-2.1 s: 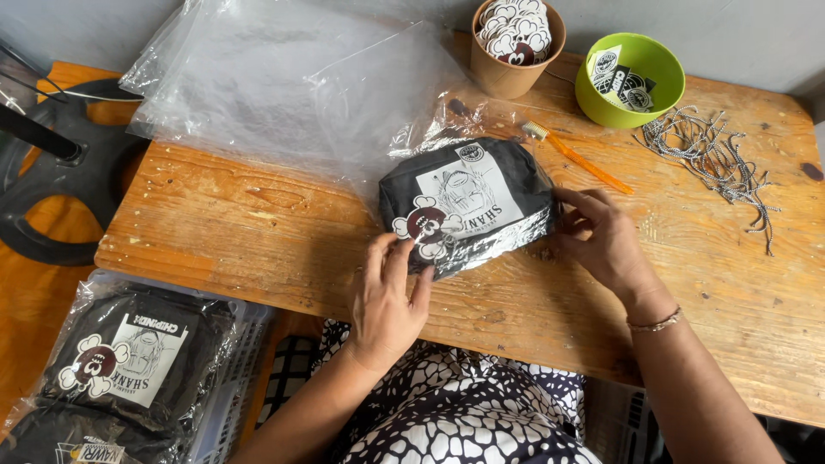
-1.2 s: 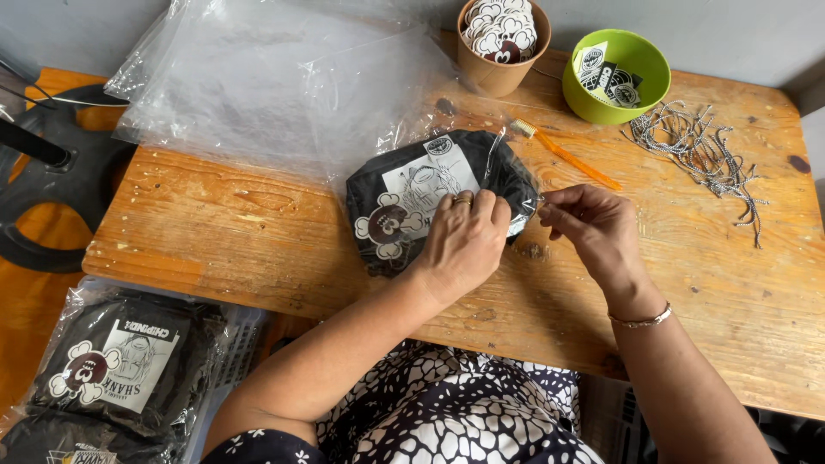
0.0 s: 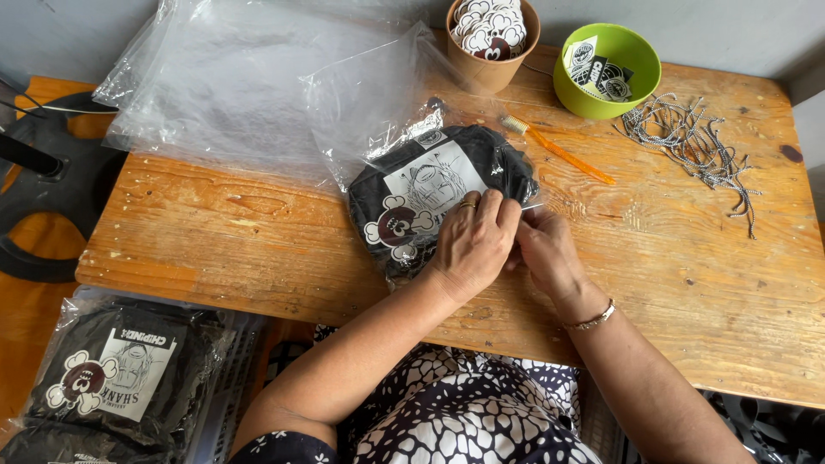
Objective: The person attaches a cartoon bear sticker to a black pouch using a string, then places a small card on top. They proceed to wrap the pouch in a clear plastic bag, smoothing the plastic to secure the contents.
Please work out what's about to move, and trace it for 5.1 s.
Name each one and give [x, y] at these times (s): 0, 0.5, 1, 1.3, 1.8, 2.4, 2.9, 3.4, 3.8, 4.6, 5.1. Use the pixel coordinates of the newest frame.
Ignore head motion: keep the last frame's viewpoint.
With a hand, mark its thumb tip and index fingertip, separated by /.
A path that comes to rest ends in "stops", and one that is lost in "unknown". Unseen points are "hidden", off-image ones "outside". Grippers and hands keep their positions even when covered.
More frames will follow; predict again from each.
black pouch with card and stickers: [441, 197] [438, 197] [462, 213] [467, 218] [468, 216] [467, 216] [466, 216] [466, 216] [465, 214] [478, 215] [486, 237]
clear plastic bag: [415, 155] [414, 156] [409, 188] [405, 199] [416, 199] [432, 199] [434, 197] [437, 202] [421, 199] [424, 206] [440, 223]
left hand: [501, 219]/[505, 217] [489, 260]/[475, 211] [537, 315]/[528, 310] [400, 178]/[393, 163] [428, 182]/[415, 182] [425, 185]/[411, 160] [440, 170]/[427, 155] [446, 177]/[440, 169] [416, 150]/[391, 130] [563, 147]/[547, 128] [565, 157]/[554, 149]
right hand: [507, 218]/[504, 229] [554, 221]/[531, 229] [565, 194]/[560, 202] [530, 227]/[552, 233] [503, 222]/[536, 224] [507, 215]/[532, 212] [506, 215]/[529, 210] [503, 215]/[525, 209] [515, 214]/[534, 204] [537, 209]/[539, 187] [573, 208]/[556, 207]

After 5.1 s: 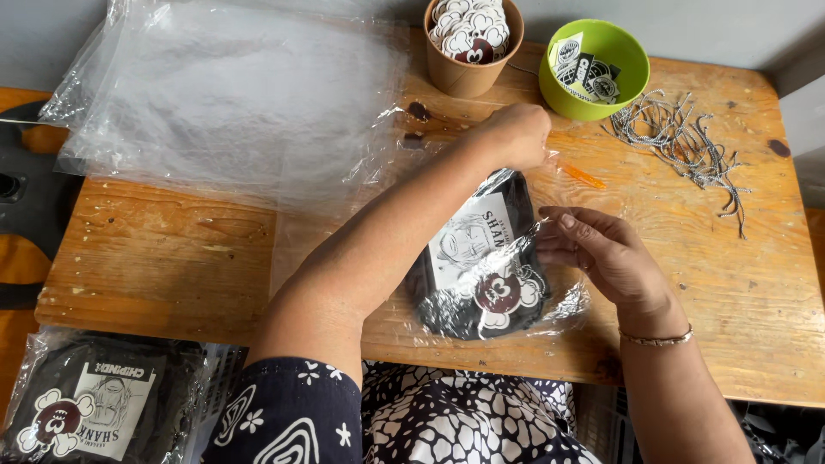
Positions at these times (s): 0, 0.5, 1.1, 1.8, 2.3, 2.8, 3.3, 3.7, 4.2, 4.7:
black pouch with card and stickers: [474, 247] [442, 231] [413, 211] [393, 195] [377, 194] [363, 199] [351, 202] stops
clear plastic bag: [425, 235] [409, 223] [396, 214] [381, 200] [391, 199] [387, 202] [386, 202] [387, 200] [386, 204] [395, 205]
left hand: [552, 161]/[540, 152] [553, 173]/[553, 156] [549, 193]/[526, 174] [536, 218]/[507, 172] [527, 184]/[500, 151] [528, 191]/[500, 155] [534, 195]/[503, 140] [534, 191]/[488, 141] [558, 220]/[526, 187] [552, 207]/[544, 207]
right hand: [563, 219]/[544, 216] [548, 228]/[518, 210] [559, 209]/[524, 197] [553, 137]/[480, 152] [557, 111]/[472, 127] [537, 105]/[461, 129] [537, 107]/[459, 118] [518, 113]/[457, 150] [642, 133]/[523, 165] [549, 198]/[523, 191]

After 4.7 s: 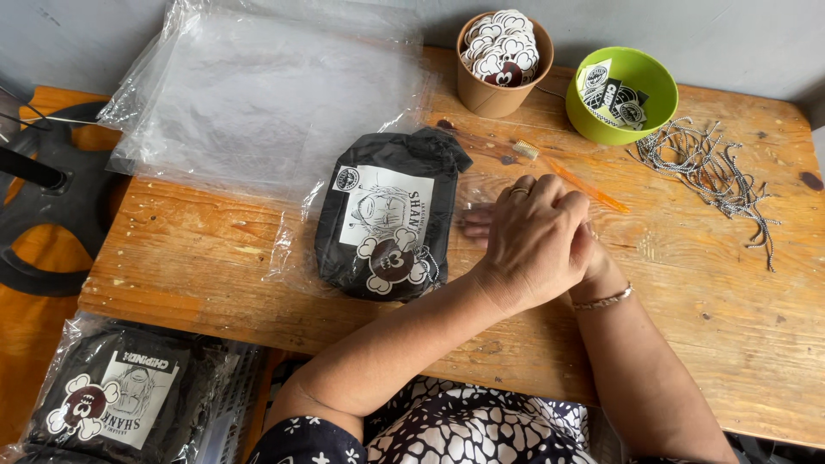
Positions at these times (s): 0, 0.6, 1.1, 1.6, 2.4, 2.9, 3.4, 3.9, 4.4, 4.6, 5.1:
black pouch with card and stickers: [388, 214] [355, 215] [399, 222] [429, 232] [433, 232] [464, 224] [539, 200] [551, 152] [521, 265] [519, 261] [526, 262]
clear plastic bag: [423, 217] [434, 223] [474, 230] [507, 239] [495, 233] [522, 205] [565, 125] [566, 131] [515, 312] [517, 276] [523, 252]
left hand: [582, 227]/[574, 227] [613, 234]/[602, 232] [581, 206]/[575, 197] [520, 231]/[531, 194] [517, 185]/[511, 143] [518, 123]/[513, 117] [467, 97]/[456, 91] [438, 123]/[450, 122] [413, 342]/[432, 336] [417, 292]/[436, 293] [436, 233]/[426, 246]
right hand: [575, 217]/[549, 209] [558, 217]/[529, 209] [548, 238]/[516, 225] [655, 284]/[571, 254] [611, 279]/[624, 253] [566, 301]/[550, 273] [691, 137]/[697, 167] [724, 147]/[716, 139] [638, 369]/[609, 358] [643, 316]/[629, 334] [630, 282]/[627, 295]

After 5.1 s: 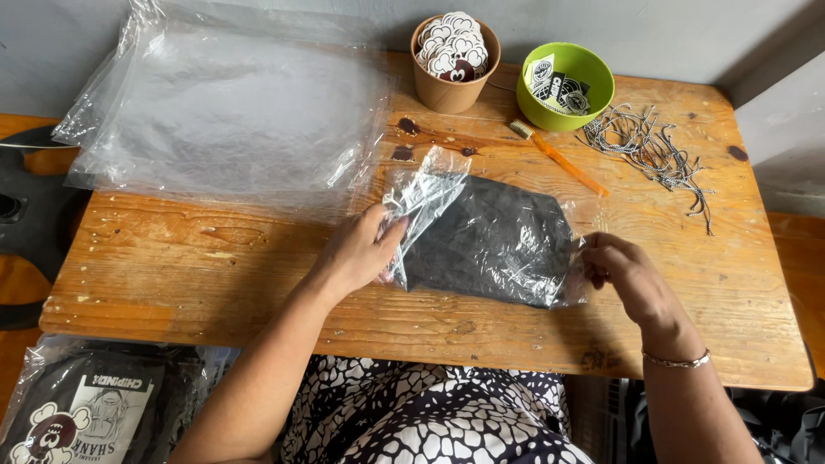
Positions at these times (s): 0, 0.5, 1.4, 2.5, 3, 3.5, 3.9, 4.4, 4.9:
black pouch with card and stickers: [487, 240] [470, 229] [492, 256] stops
clear plastic bag: [487, 236] [470, 221] [491, 256] stops
left hand: [403, 223]/[395, 238] [424, 170]/[404, 167] [417, 200]/[389, 189] [486, 263]/[478, 206] [478, 251]/[475, 212] [477, 254]/[474, 212] [477, 248]/[474, 212] [476, 238]/[475, 200] [455, 209]/[459, 186]
right hand: [586, 256]/[586, 268] [573, 211]/[563, 225] [569, 216]/[573, 214] [492, 263]/[512, 207] [488, 263]/[508, 214] [487, 265]/[509, 214] [486, 263]/[510, 212] [473, 254]/[481, 205] [564, 260]/[568, 212]

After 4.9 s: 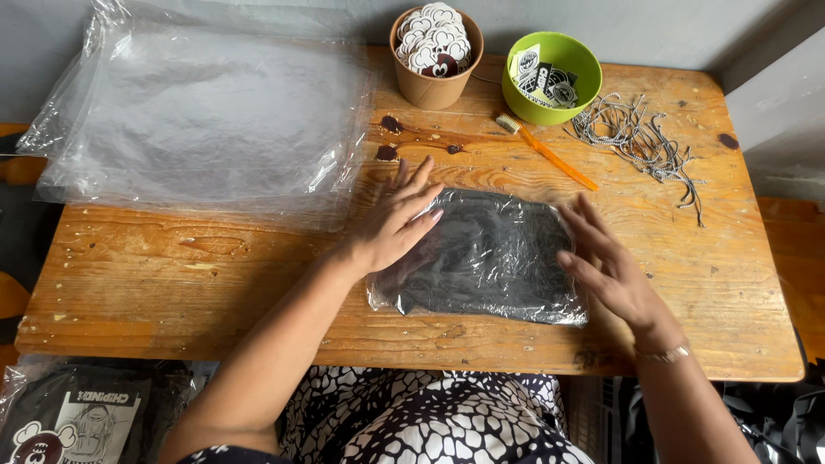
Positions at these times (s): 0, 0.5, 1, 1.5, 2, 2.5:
black pouch with card and stickers: [480, 253] [482, 245] [485, 207] [459, 235] [454, 233] [462, 231]
clear plastic bag: [478, 254] [479, 245] [482, 207] [456, 235] [454, 233] [462, 231]
left hand: [441, 212]/[445, 187] [398, 316]/[434, 250] [415, 182]/[410, 145] [445, 250]/[441, 200] [443, 257]/[424, 209] [455, 208]/[439, 173]
right hand: [553, 260]/[556, 210] [565, 306]/[545, 267] [590, 130]/[594, 157] [461, 237]/[476, 186] [473, 233]/[482, 185] [539, 249]/[555, 211]

